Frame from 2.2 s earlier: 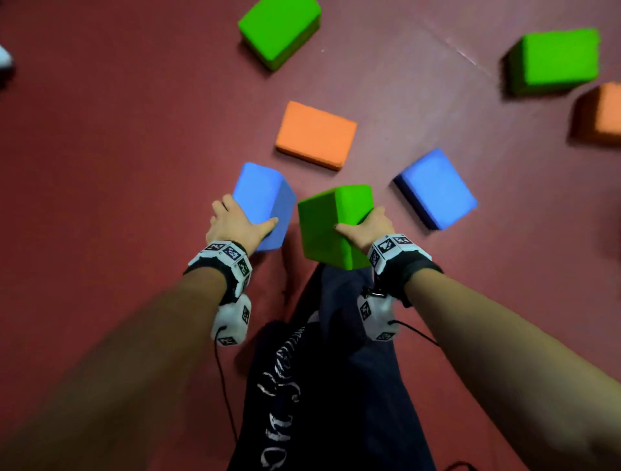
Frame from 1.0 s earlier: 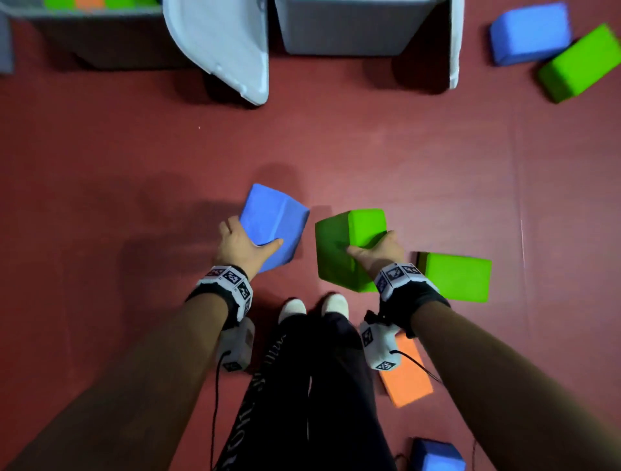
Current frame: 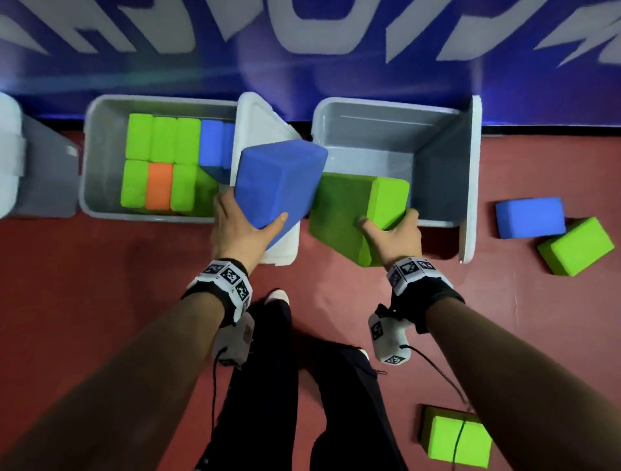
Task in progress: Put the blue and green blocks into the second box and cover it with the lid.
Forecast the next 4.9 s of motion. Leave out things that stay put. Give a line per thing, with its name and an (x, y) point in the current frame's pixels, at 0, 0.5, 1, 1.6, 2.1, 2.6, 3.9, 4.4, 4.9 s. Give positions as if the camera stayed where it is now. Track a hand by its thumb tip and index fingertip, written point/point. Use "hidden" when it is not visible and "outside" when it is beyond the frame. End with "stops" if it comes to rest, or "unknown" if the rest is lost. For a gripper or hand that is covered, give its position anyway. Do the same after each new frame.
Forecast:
blue foam block: (278, 185) (129, 178) (144, 169) (162, 154) (177, 164) (198, 185) (210, 187) stops
green foam block: (357, 216) (211, 168) (210, 180) (196, 164) (206, 160) (214, 173) (228, 182) stops
left hand: (284, 215)/(238, 196) (149, 188)/(104, 194) (158, 178)/(114, 183) (174, 168)/(146, 163) (194, 177)/(164, 173) (196, 191)/(183, 184) (206, 198)/(208, 170) (183, 173)/(183, 149) (194, 181)/(200, 160)
right hand: (361, 219)/(394, 218) (215, 165)/(255, 163) (207, 184)/(243, 184) (183, 166)/(218, 169) (191, 166)/(226, 164) (208, 177)/(238, 156) (219, 188)/(223, 185) (212, 160)/(223, 150) (210, 153)/(226, 146)

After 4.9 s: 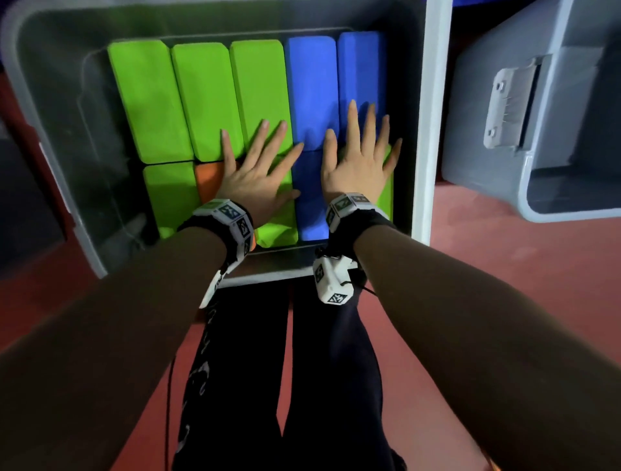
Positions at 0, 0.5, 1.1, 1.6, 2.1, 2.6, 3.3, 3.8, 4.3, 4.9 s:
left hand: (300, 192)/(299, 143) (294, 192)/(300, 144) (337, 172)/(381, 169) (326, 193)/(371, 176) (336, 191)/(365, 175) (309, 146)/(362, 128) (309, 153)/(354, 130) (309, 192)/(342, 134) (253, 173)/(221, 110) (213, 196)/(147, 133)
right hand: (333, 134)/(355, 107) (344, 164)/(379, 155) (306, 227)/(366, 219) (323, 211)/(341, 212) (319, 211)/(349, 215) (323, 211)/(362, 181) (343, 234)/(364, 178) (318, 236)/(352, 187) (310, 217)/(324, 158) (223, 204)/(212, 135)

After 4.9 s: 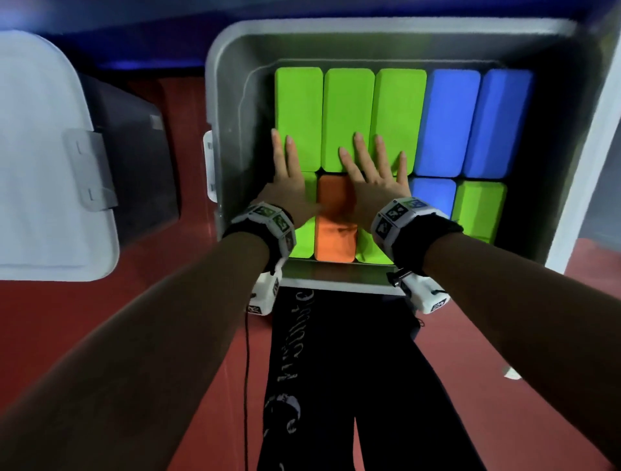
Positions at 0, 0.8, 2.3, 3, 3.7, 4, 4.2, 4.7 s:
light grey plastic box lid: (589, 165) (589, 165) (556, 293) (401, 272) (389, 184) (385, 173) (390, 173) (408, 170)
left hand: (328, 203)/(286, 138) (349, 217)/(346, 164) (424, 382)/(455, 370) (338, 393)/(334, 350) (352, 284)/(365, 262) (437, 282)/(465, 233) (485, 254)/(503, 193) (480, 250)/(504, 188)
right hand: (333, 211)/(340, 147) (424, 222)/(434, 174) (519, 439)/(523, 373) (444, 393)/(424, 366) (452, 288)/(443, 260) (524, 243)/(576, 212) (520, 232)/(554, 199) (525, 216)/(561, 206)

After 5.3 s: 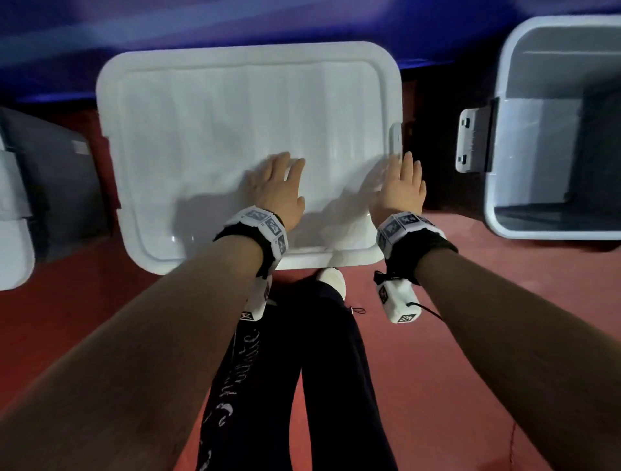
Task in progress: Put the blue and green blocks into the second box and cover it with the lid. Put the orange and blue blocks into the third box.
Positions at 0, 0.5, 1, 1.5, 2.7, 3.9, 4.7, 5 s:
light grey plastic box lid: (252, 155) (288, 149) (292, 147) (291, 157) (279, 159) stops
left hand: (300, 197)/(303, 159) (148, 199)/(107, 185) (149, 200)/(129, 189) (146, 216)/(126, 199) outside outside outside outside
right hand: (384, 194)/(394, 158) (195, 204)/(197, 155) (185, 233)/(195, 160) (184, 240)/(190, 173) outside outside outside outside

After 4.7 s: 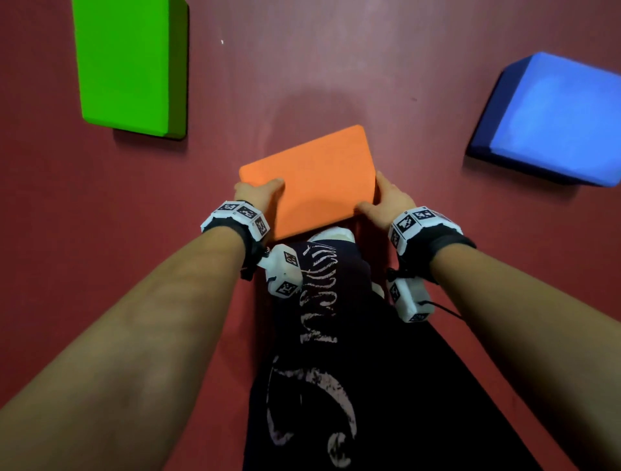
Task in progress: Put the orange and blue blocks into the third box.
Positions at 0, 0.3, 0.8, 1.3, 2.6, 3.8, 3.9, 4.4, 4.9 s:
orange foam block: (310, 182) (353, 148) (460, 73) (462, 79) outside outside outside outside outside
blue foam block: (551, 118) (551, 118) (554, 129) (528, 135) (145, 160) outside outside outside outside
left hand: (284, 176)/(251, 189) (310, 137)/(270, 129) (476, 65)/(393, 51) (493, 62)/(404, 43) outside outside outside outside outside
right hand: (359, 203)/(380, 172) (408, 186)/(421, 176) (620, 151)/outside outside outside/(36, 91) outside outside outside outside

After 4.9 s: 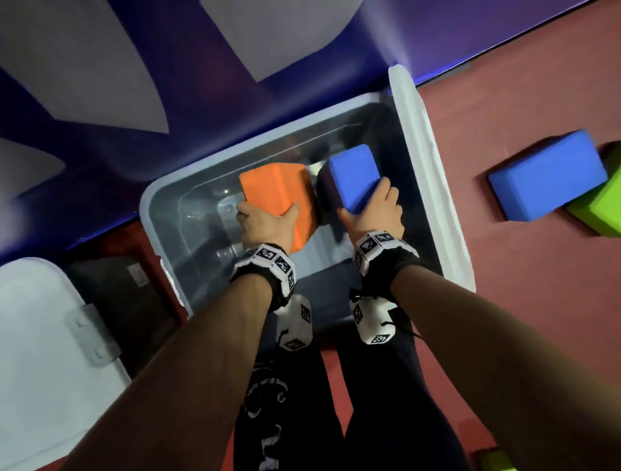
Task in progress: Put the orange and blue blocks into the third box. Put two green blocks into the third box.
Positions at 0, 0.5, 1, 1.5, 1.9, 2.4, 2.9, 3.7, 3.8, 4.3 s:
orange foam block: (279, 202) (315, 177) (319, 177) (317, 176) (317, 176) (317, 176) hidden hidden hidden hidden
blue foam block: (349, 182) (350, 156) (353, 154) (351, 159) (351, 159) (351, 159) hidden hidden hidden hidden
left hand: (295, 201)/(252, 208) (336, 179)/(295, 176) (337, 179)/(303, 181) (372, 278)/(362, 232) (436, 442)/(445, 399) outside outside outside outside outside
right hand: (342, 210)/(384, 181) (343, 184)/(375, 157) (359, 186)/(383, 159) (376, 307)/(394, 291) outside/(452, 454) outside outside outside outside outside

